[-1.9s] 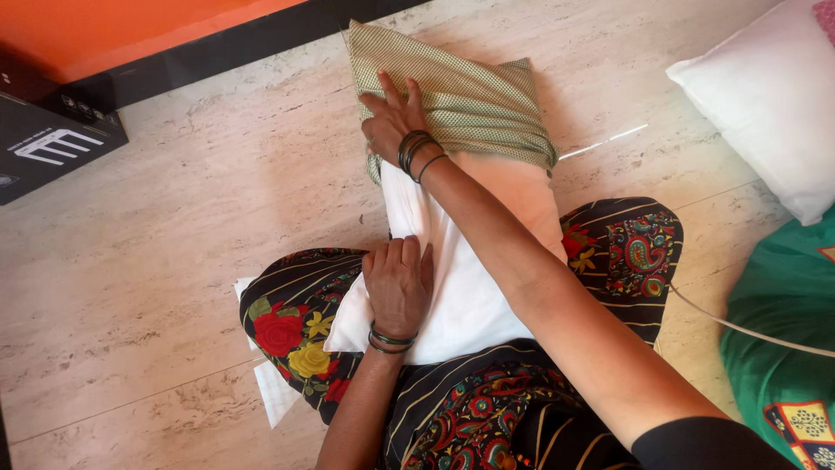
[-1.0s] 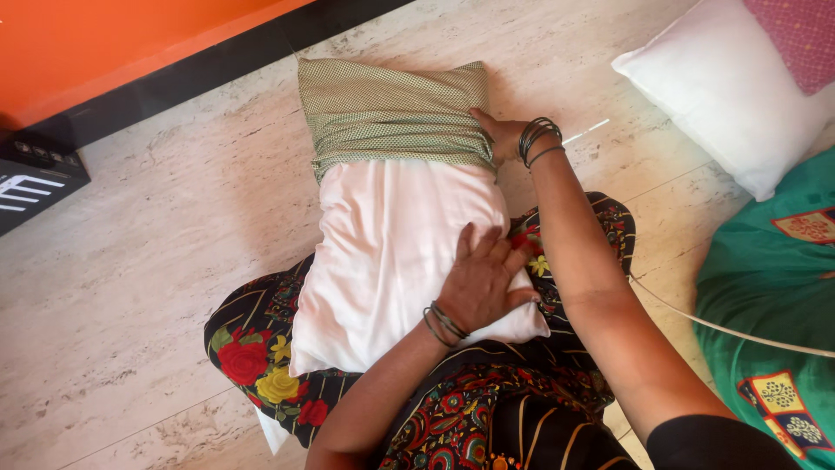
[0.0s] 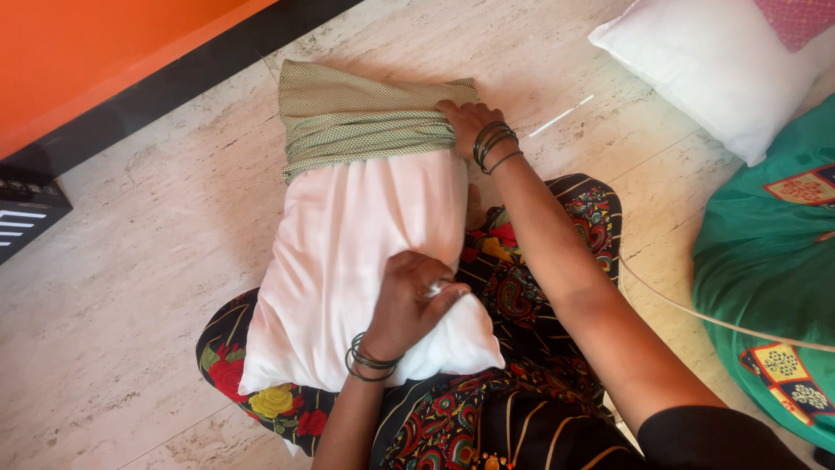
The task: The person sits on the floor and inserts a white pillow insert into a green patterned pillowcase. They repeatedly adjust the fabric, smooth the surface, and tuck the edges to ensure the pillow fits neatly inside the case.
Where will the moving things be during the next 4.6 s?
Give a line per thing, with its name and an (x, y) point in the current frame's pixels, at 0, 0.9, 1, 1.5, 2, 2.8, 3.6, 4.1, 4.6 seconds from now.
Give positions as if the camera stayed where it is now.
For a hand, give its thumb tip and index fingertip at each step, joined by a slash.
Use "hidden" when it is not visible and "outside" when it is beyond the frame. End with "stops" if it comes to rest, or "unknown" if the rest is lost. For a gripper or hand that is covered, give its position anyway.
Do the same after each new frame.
white pillow insert: (373, 235) (408, 255) (405, 256) (405, 248) (390, 241) (398, 233) (410, 246) (413, 252) (396, 246)
green patterned pillowcase: (372, 120) (395, 113) (390, 108) (361, 94) (373, 115) (364, 112) (375, 97) (408, 99) (372, 116)
left hand: (467, 290)/(449, 282) (374, 209)/(349, 194) (379, 208)/(358, 202) (389, 224)/(369, 201) (340, 202)/(301, 205) (364, 207)/(306, 197) (376, 226)/(368, 191) (393, 231)/(389, 190) (356, 230)/(336, 197)
right hand: (466, 136)/(443, 100) (359, 200)/(344, 185) (358, 197)/(343, 180) (365, 143)/(361, 132) (472, 166)/(480, 169) (451, 129)/(469, 98) (384, 166)/(384, 116) (333, 127)/(339, 111) (460, 110)/(435, 77)

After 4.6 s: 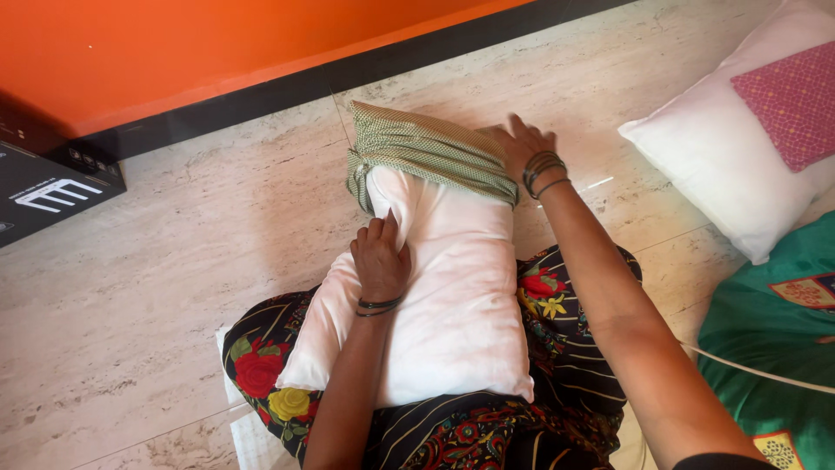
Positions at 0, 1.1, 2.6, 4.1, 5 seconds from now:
white pillow insert: (433, 268) (422, 270) (463, 286) (436, 215) (462, 242)
green patterned pillowcase: (431, 150) (432, 158) (458, 140) (414, 136) (461, 155)
left hand: (399, 246)/(389, 213) (504, 268)/(486, 269) (444, 240)/(450, 205) (489, 246)/(474, 245) (506, 278)/(492, 283)
right hand: (510, 161)/(493, 129) (510, 189)/(506, 177) (437, 177)/(452, 133) (486, 154)/(498, 157) (540, 140)/(538, 160)

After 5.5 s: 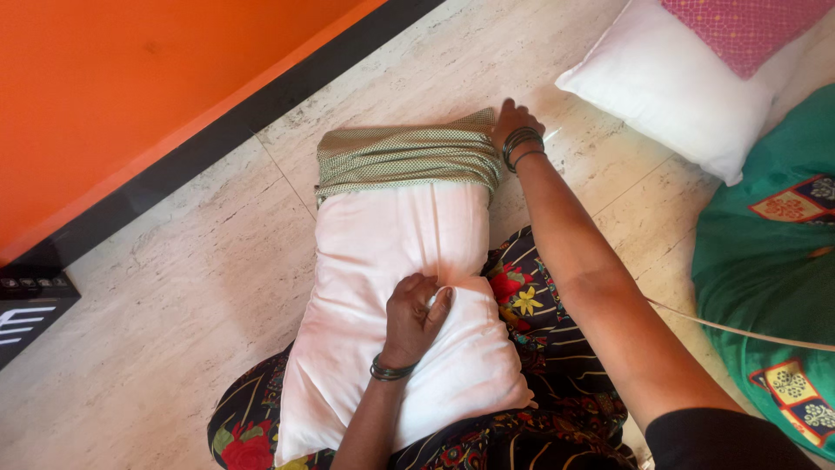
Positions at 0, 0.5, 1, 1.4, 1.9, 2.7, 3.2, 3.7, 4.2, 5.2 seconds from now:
white pillow insert: (391, 281) (414, 287) (437, 287) (414, 289) (417, 279) (423, 295) (415, 290) (407, 286) (405, 292) (406, 306)
green patterned pillowcase: (410, 157) (407, 153) (452, 145) (393, 152) (402, 141) (411, 144) (402, 135) (407, 132) (479, 109) (339, 235)
left hand: (450, 291)/(441, 291) (360, 223)/(327, 232) (418, 252)/(397, 221) (357, 237)/(327, 236) (357, 188)/(336, 182) (374, 228)/(373, 200) (362, 235)/(358, 212) (337, 245)/(329, 224) (333, 243)/(314, 218) (154, 324)/(163, 317)
right hand: (489, 128)/(507, 108) (385, 197)/(378, 180) (362, 164)/(367, 138) (454, 197)/(478, 169) (452, 167)/(468, 164) (397, 171)/(373, 170) (446, 156)/(449, 131) (455, 142)/(476, 134) (498, 94)/(505, 60) (477, 211)/(473, 191)

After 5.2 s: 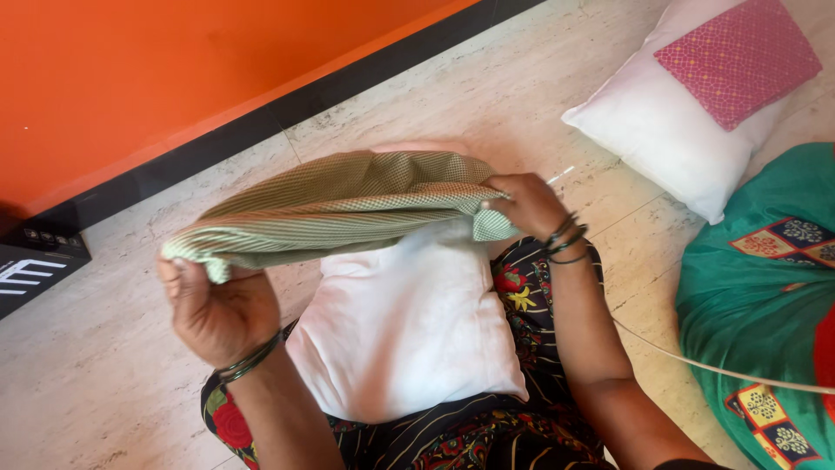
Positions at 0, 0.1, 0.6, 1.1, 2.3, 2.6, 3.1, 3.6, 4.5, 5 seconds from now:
white pillow insert: (404, 287) (404, 287) (404, 287) (435, 276) (383, 244) (383, 244) (355, 201) stops
green patterned pillowcase: (352, 206) (324, 221) (341, 209) (362, 220) (331, 189) (324, 236) (225, 293) (209, 299) (187, 312) (191, 310)
left hand: (175, 259)/(183, 254) (120, 283)/(121, 271) (278, 375)/(275, 345) (410, 377)/(408, 338) (154, 339)/(153, 342) (318, 290)/(283, 268) (189, 329)/(195, 307) (152, 351)/(143, 348) (154, 369)/(115, 378) (159, 370)/(120, 374)
right hand: (480, 205)/(478, 187) (507, 177)/(507, 166) (515, 80)/(505, 67) (448, 178)/(453, 153) (463, 157)/(455, 145) (365, 317)/(344, 310) (467, 165)/(469, 167) (460, 165)/(473, 134) (387, 255)/(386, 251) (332, 189)/(346, 131)

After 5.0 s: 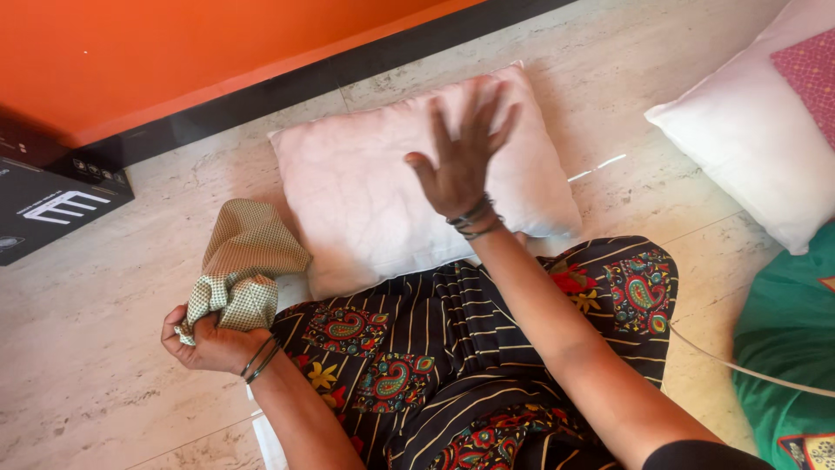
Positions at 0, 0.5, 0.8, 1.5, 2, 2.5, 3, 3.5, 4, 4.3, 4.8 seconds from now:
green patterned pillowcase: (245, 261) (248, 260) (254, 250) (256, 250) (252, 254) (250, 251) (254, 254) (291, 257) (427, 210) (442, 206) (432, 220)
left hand: (211, 316)/(177, 313) (211, 308)/(183, 300) (222, 292)/(194, 290) (223, 287)/(193, 278) (218, 296)/(183, 290) (215, 291)/(178, 283) (223, 290)/(188, 285) (311, 273)/(294, 262) (212, 254)/(219, 254) (306, 230)/(288, 216) (353, 254)/(326, 226)
right hand: (409, 158)/(437, 98) (501, 86)/(547, 27) (484, 112)/(507, 74) (358, 217)/(360, 176) (493, 187)/(541, 151) (412, 300)/(381, 278) (432, 273)/(404, 241) (409, 315)/(391, 251) (553, 151)/(547, 144) (547, 156)/(538, 155) (563, 159)/(536, 155)

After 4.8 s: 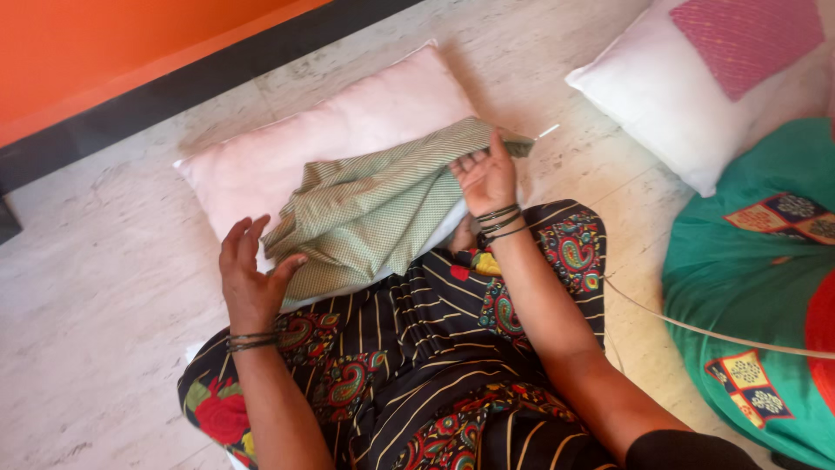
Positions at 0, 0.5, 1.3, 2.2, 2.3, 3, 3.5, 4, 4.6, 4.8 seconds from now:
green patterned pillowcase: (378, 209) (328, 201) (328, 216) (315, 64) (356, 89) (352, 117) (308, 145) (304, 195) (366, 169) (471, 177)
left hand: (296, 256)/(261, 231) (130, 286)/(123, 290) (122, 302)/(113, 304) (11, 254)/(7, 253) (105, 280)/(97, 280) (120, 216)/(119, 208) (280, 270)/(216, 251) (422, 277)/(439, 256) (470, 291)/(497, 260) (597, 303)/(636, 269)
right hand: (498, 133)/(472, 131) (493, 122)/(525, 92) (484, 148)/(487, 153) outside (591, 46)/(603, 48) (523, 17)/outside (468, 208)/(458, 206) (430, 197)/(436, 172) (487, 14)/outside outside

